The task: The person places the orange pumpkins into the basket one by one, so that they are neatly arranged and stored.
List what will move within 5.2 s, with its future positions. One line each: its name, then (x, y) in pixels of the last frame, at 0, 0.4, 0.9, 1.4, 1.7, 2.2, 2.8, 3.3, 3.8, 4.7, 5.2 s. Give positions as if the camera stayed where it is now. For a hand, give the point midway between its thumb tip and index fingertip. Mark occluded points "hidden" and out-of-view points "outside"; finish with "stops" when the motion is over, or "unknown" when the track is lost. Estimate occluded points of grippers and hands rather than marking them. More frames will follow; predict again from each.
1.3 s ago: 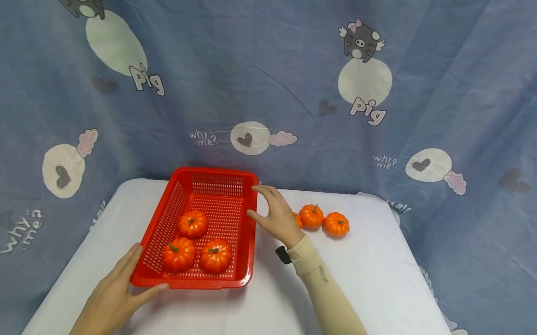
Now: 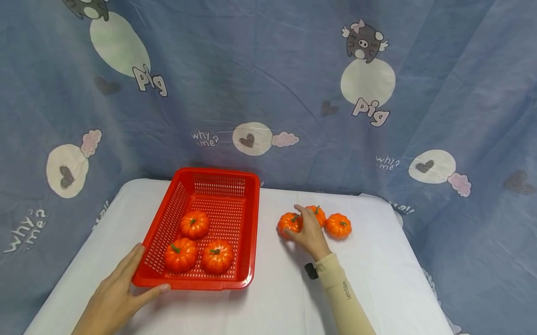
small orange pumpkin: (289, 225) (287, 226) (286, 230) (286, 230) (287, 230) (286, 221) (274, 210) (265, 205) (250, 201) (232, 208) (229, 220)
right hand: (281, 217) (280, 220) (278, 227) (278, 229) (278, 228) (279, 220) (266, 209) (256, 204) (242, 201) (222, 205) (218, 219)

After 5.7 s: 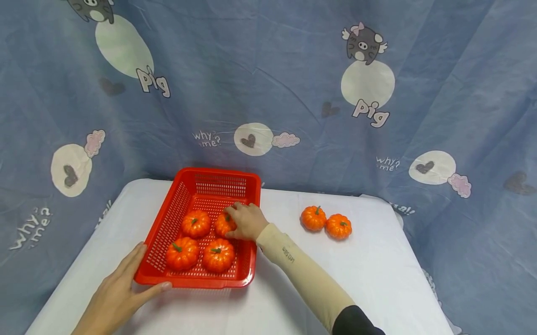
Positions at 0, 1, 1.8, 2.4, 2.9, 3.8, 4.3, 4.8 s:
right hand: (217, 222) (219, 223) (221, 215) (257, 208) (296, 210) (331, 223) stops

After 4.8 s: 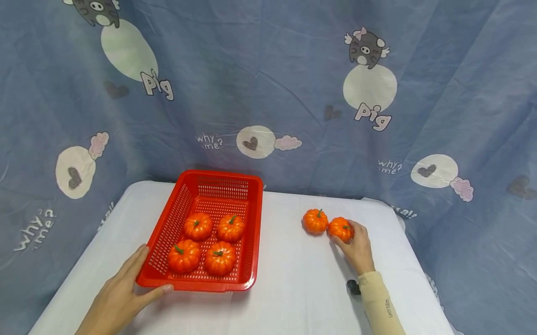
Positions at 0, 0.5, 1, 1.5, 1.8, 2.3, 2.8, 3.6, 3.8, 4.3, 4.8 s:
small orange pumpkin: (341, 230) (342, 229) (342, 223) (334, 217) (320, 217) (300, 215) (279, 211) (242, 203) (234, 201) (212, 194) (206, 193)
right hand: (331, 228) (332, 227) (333, 223) (325, 218) (312, 217) (293, 217) (272, 212) (235, 205) (227, 201) (206, 193) (198, 192)

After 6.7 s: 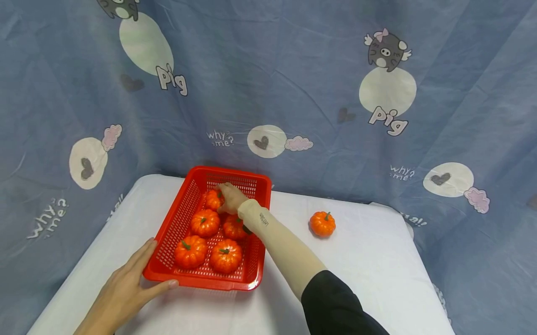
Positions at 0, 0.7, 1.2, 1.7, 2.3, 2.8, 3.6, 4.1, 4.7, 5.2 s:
right hand: (208, 199) (207, 196) (207, 195) (216, 194) (232, 193) (258, 194) (299, 203) (314, 213) (317, 218) (316, 220)

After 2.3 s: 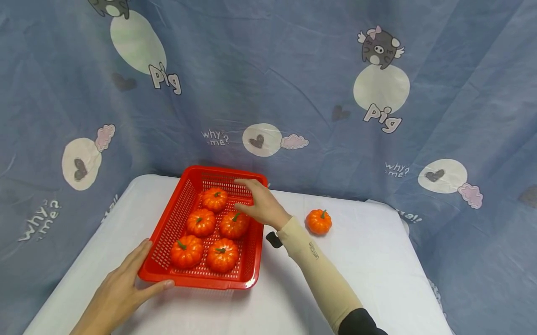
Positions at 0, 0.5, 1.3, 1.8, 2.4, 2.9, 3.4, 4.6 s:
small orange pumpkin: (319, 221) (319, 221) (319, 221) (319, 221) (318, 221) (318, 221) (319, 220) (305, 207)
right hand: (227, 193) (253, 193) (295, 202) (310, 212) (313, 216) (312, 218) (313, 218) (298, 205)

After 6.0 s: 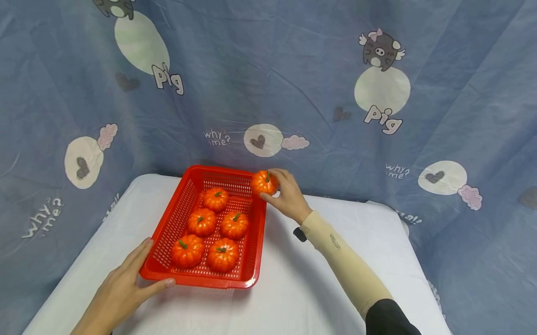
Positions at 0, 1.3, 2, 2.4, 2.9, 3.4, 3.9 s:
small orange pumpkin: (265, 184) (239, 197) (237, 201) stops
right hand: (257, 183) (230, 194) (230, 200) (230, 200) (232, 192) (277, 202) (327, 226)

